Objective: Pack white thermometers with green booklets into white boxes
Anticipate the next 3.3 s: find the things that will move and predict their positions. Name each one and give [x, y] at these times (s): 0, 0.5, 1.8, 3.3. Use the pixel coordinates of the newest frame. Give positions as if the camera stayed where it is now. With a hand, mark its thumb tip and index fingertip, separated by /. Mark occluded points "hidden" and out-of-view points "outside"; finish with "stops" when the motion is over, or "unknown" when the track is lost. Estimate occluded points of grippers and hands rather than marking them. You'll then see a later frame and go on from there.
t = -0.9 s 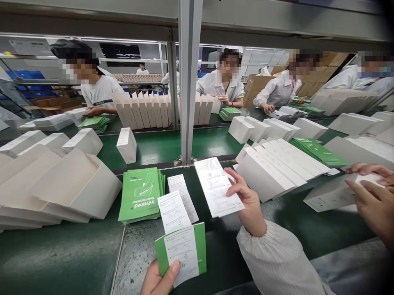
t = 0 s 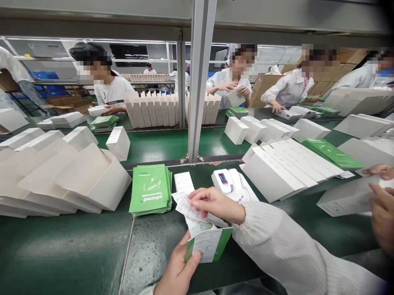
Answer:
green booklet with white slip: [209, 245] [210, 243] [212, 205] [248, 199]
bunch of white printed leaflets: [198, 213] [200, 215] [188, 191] [188, 191]
left hand: [200, 248]/[207, 230] [201, 246]/[204, 224] [212, 207]/[206, 197] [255, 198]/[240, 186]
right hand: [193, 207]/[193, 211] [196, 209]/[191, 198] [224, 203]/[222, 198] [260, 205]/[252, 191]

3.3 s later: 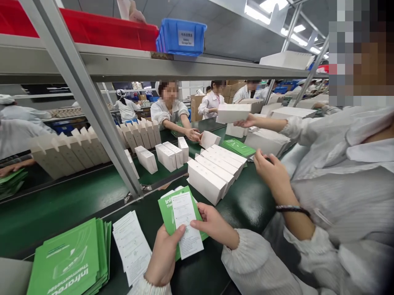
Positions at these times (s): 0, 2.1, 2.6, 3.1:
green booklet with white slip: [183, 222] hidden [238, 229] hidden
white thermometer in tray: hidden [189, 250] [217, 206] hidden
right hand: [190, 225]/[185, 211] [252, 168]/[244, 169] [269, 166]/[268, 171] unknown

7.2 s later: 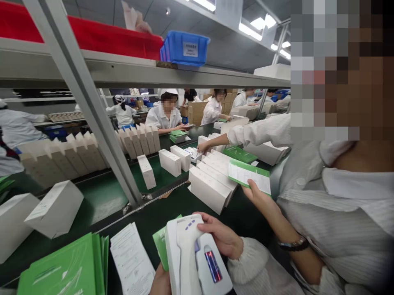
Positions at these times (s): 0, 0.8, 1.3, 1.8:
green booklet with white slip: [163, 244] [161, 252] [163, 252] [166, 251]
left hand: [171, 252]/[178, 244] [180, 260]/[172, 250] unknown

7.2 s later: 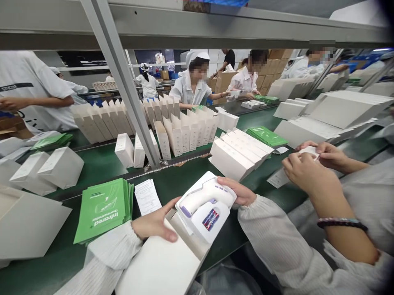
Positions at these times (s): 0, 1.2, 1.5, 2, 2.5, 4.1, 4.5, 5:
white thermometer in tray: [206, 209] [203, 207] [192, 208] hidden hidden hidden hidden hidden
white cardboard box: [163, 261] [187, 253] [193, 251] [185, 271] [185, 279] [183, 270] [183, 287] [184, 290]
right hand: [217, 182]/[210, 181] [199, 191]/[196, 194] [188, 202]/[186, 202] [192, 232]/[188, 214] [191, 250]/[186, 234] [188, 245]/[181, 241] [185, 237]/[183, 239] [192, 262]/[186, 245]

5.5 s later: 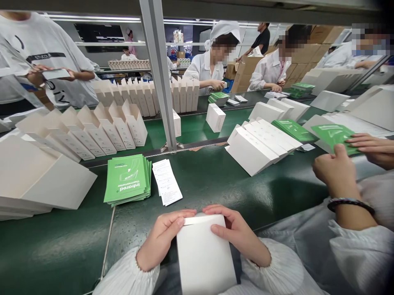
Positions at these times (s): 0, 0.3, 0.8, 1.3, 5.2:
white cardboard box: [206, 254] [205, 255] [205, 256] [203, 251] [189, 120]
left hand: [183, 216]/[195, 215] [183, 224]/[195, 220] [184, 226]/[198, 220] [182, 231]/[192, 222] [136, 214]/[142, 203]
right hand: [213, 227]/[207, 216] [211, 228]/[205, 216] [213, 232]/[207, 219] [211, 234]/[206, 214] [190, 131]/[185, 131]

